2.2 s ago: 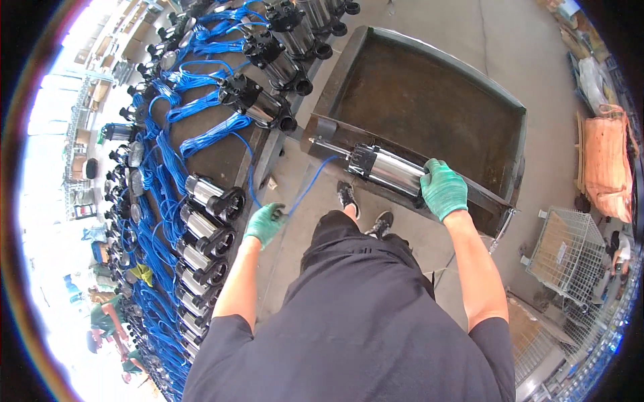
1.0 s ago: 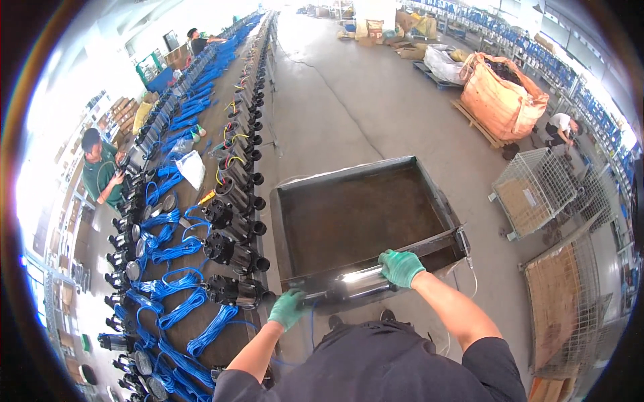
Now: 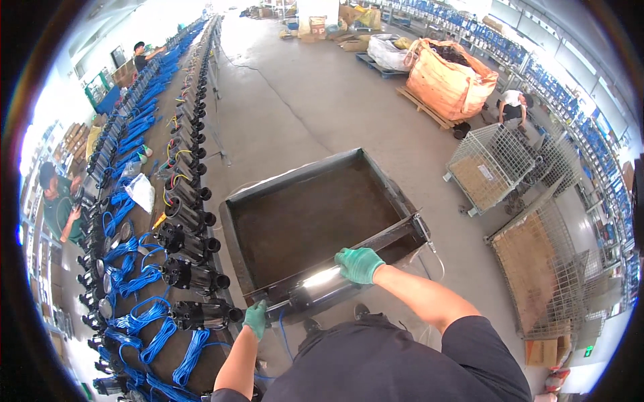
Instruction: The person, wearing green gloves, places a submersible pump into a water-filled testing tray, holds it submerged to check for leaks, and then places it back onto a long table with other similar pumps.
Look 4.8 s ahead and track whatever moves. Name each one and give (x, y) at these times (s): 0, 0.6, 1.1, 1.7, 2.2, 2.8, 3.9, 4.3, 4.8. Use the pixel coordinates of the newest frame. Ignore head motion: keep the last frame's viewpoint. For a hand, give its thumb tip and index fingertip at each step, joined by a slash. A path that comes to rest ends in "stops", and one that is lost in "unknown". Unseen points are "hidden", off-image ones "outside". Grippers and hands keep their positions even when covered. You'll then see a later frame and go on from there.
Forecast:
metal test tube fitting: (277, 306) (277, 309) (280, 305) (262, 301) (257, 298) stops
left hand: (265, 302)/(269, 302) (264, 300)/(269, 307) (266, 299)/(270, 302) (245, 299)/(254, 309) (298, 306)/(285, 293) (310, 307)/(287, 295) (311, 306)/(292, 293) (311, 306)/(292, 292) (284, 307)/(272, 306)
right hand: (345, 268)/(341, 260) (344, 271)/(342, 263) (347, 262)/(346, 259) (348, 263)/(346, 260) (367, 250)/(371, 242) (365, 265)/(375, 273) (375, 265)/(367, 266) (375, 273)/(365, 265) (378, 247)/(380, 252)

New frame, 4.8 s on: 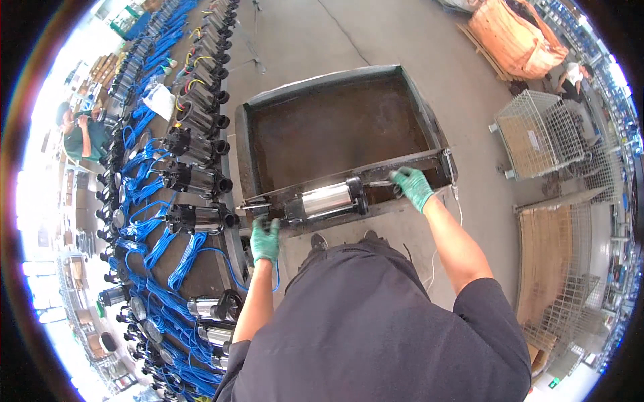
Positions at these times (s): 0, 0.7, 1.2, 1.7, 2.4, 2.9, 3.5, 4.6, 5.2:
steel submersible pump with blue cable: (326, 201) (330, 203) (376, 186) (377, 186) (379, 186) (373, 185) (322, 200) (329, 199) (334, 199)
left hand: (279, 222)/(268, 220) (265, 222)/(271, 232) (326, 210)/(322, 206) (328, 209)/(325, 204) (330, 209)/(326, 203) (309, 206)/(305, 204) (246, 222)/(256, 229) (238, 244)/(236, 242) (193, 258)/(188, 249)
right hand: (392, 175)/(393, 181) (446, 179)/(450, 177) (404, 184)/(403, 178) (403, 183)/(405, 179) (403, 184)/(405, 178) (402, 182)/(406, 175) (369, 184)/(375, 177) (351, 183)/(353, 169) (361, 187)/(352, 171)

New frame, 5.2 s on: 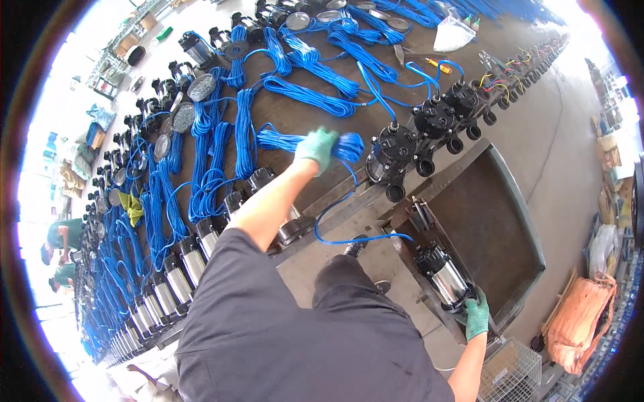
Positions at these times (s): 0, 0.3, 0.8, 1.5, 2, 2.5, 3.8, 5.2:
steel submersible pump with blue cable: (445, 277) (439, 268) (313, 172) stops
steel submersible pump with blue cable: (391, 154) (391, 154) (391, 154) (391, 154) (393, 155) (399, 226) (434, 269) (434, 261)
coiled blue cable: (310, 144) (222, 111) (189, 159) (252, 104) (262, 114) stops
left hand: (325, 149)/(332, 137) (245, 117)/(237, 103) (193, 130)/(173, 112) (293, 131)/(297, 119) (394, 101)/(402, 130) (482, 236)/(462, 251) (422, 254)/(417, 242) (424, 264)/(424, 241)
right hand: (467, 301)/(474, 284) (457, 297)/(458, 281) (338, 192)/(339, 192) (452, 256)/(445, 251) (455, 297)/(446, 291) (437, 274)/(435, 263) (463, 325)/(469, 325) (465, 319)/(464, 315)

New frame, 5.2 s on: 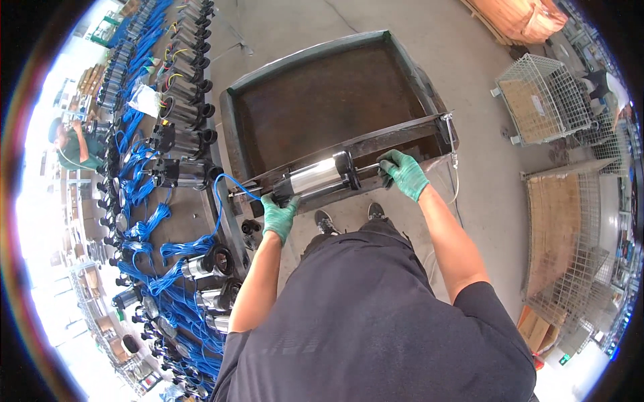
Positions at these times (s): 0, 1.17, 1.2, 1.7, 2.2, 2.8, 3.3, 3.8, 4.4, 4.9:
metal air chuck with hose: (451, 136) (451, 136) (451, 136) (451, 136) (451, 136) (451, 136) (451, 136) (451, 136) (450, 138) (442, 117)
right hand: (382, 163)/(379, 162) (375, 159)/(375, 170) (375, 159)/(377, 171) (370, 147)/(370, 166) (381, 158)/(379, 165) (385, 159)/(382, 157) (376, 163)/(378, 164) (379, 170)/(377, 155) (442, 154)/(455, 147) (432, 116)/(438, 110)

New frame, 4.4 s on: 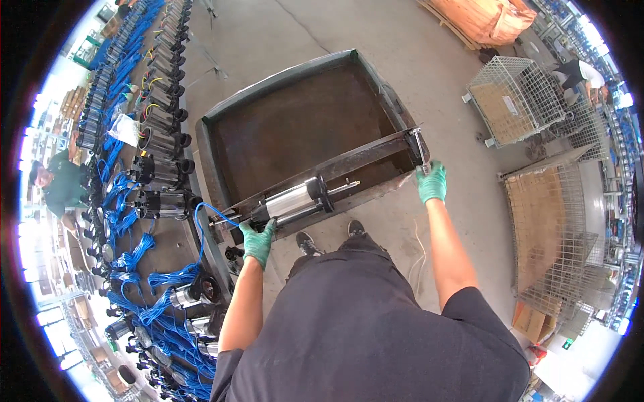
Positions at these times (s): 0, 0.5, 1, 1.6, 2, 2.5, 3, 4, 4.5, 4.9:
metal air chuck with hose: (421, 151) (410, 131) (372, 194) (373, 195) (388, 188) (422, 151) (416, 152) stops
metal test tube fitting: (224, 220) (224, 220) (224, 220) (224, 220) (224, 220) (224, 220) (227, 216) (228, 219) (244, 224) (246, 224)
left hand: (273, 222)/(255, 217) (272, 223)/(253, 219) (273, 224)/(252, 218) (275, 224)/(255, 219) (274, 224)/(255, 219) (283, 219)/(260, 214) (240, 230)/(240, 224) (222, 225)/(222, 226) (233, 226)/(239, 221) (234, 218)/(244, 221)
right hand: (414, 167)/(426, 159) (400, 131)/(406, 125) (363, 172)/(358, 178) (361, 172)/(358, 179) (376, 166)/(374, 162) (416, 133)/(421, 134) (316, 152)/(320, 140) (302, 172)/(305, 168) stops

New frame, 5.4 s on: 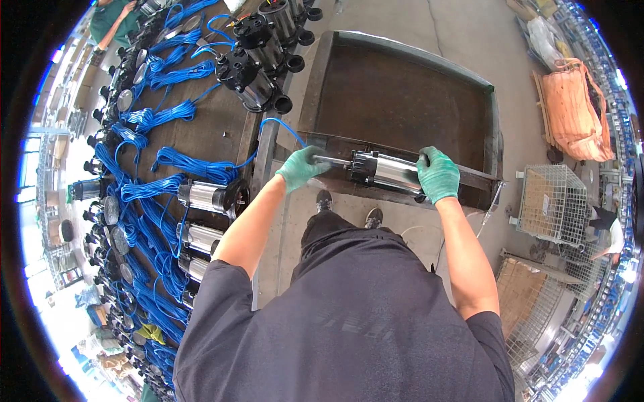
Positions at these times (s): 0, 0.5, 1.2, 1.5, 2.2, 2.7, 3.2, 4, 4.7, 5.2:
metal air chuck with hose: (494, 200) (494, 200) (494, 200) (494, 200) (494, 200) (494, 200) (494, 200) (494, 200) (490, 187) (340, 187)
metal test tube fitting: (331, 160) (331, 161) (332, 167) (329, 165) (323, 167) (329, 166) (325, 166) (318, 163) (338, 168) (338, 168)
left hand: (321, 167)/(322, 152) (321, 152)/(327, 152) (318, 165)/(321, 158) (316, 165)/(313, 157) (316, 174)/(312, 169) (320, 165)/(317, 169) (315, 168)/(306, 165) (308, 161)/(309, 153) (347, 170)/(345, 146) (314, 146)/(325, 150)
right hand: (424, 157)/(424, 153) (428, 165)/(423, 160) (426, 167)/(423, 165) (424, 168)/(424, 165) (421, 171)/(420, 167) (426, 167)/(421, 164) (425, 167)/(421, 164) (422, 165)/(421, 161) (472, 197)/(471, 196) (393, 201)/(395, 186)

